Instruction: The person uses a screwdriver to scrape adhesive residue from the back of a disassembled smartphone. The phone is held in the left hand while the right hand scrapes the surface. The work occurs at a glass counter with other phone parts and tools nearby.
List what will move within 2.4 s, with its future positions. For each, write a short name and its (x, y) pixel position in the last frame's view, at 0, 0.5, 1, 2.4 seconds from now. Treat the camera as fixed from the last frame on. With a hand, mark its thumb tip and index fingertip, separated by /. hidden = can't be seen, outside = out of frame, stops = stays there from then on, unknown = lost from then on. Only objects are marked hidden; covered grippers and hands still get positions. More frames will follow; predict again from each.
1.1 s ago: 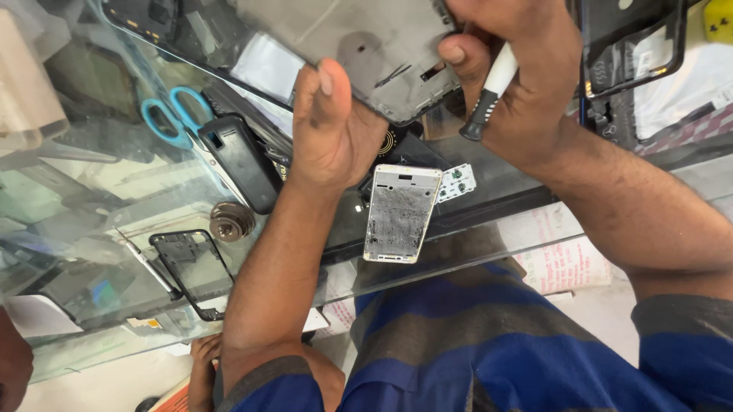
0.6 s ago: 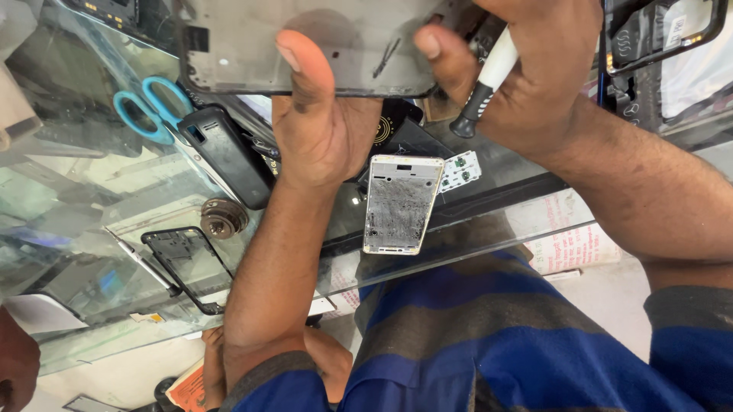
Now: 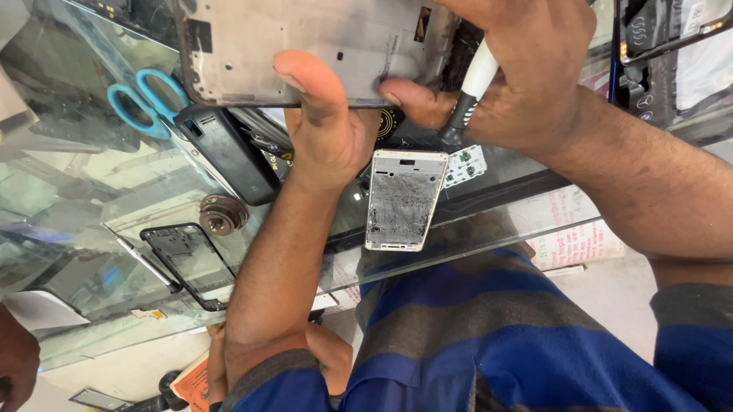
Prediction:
gray disassembled smartphone body: (323, 37) (315, 45) (313, 41) (274, 41)
white and black screwdriver: (480, 73) (471, 69) (480, 62) (571, 21)
left hand: (342, 79)/(340, 30) (355, 76)/(348, 42) (370, 77)/(291, 61) (181, 45)/(319, 6)
right hand: (412, 92)/outside (418, 78)/(436, 2) (429, 57)/(446, 12) (504, 2)/outside

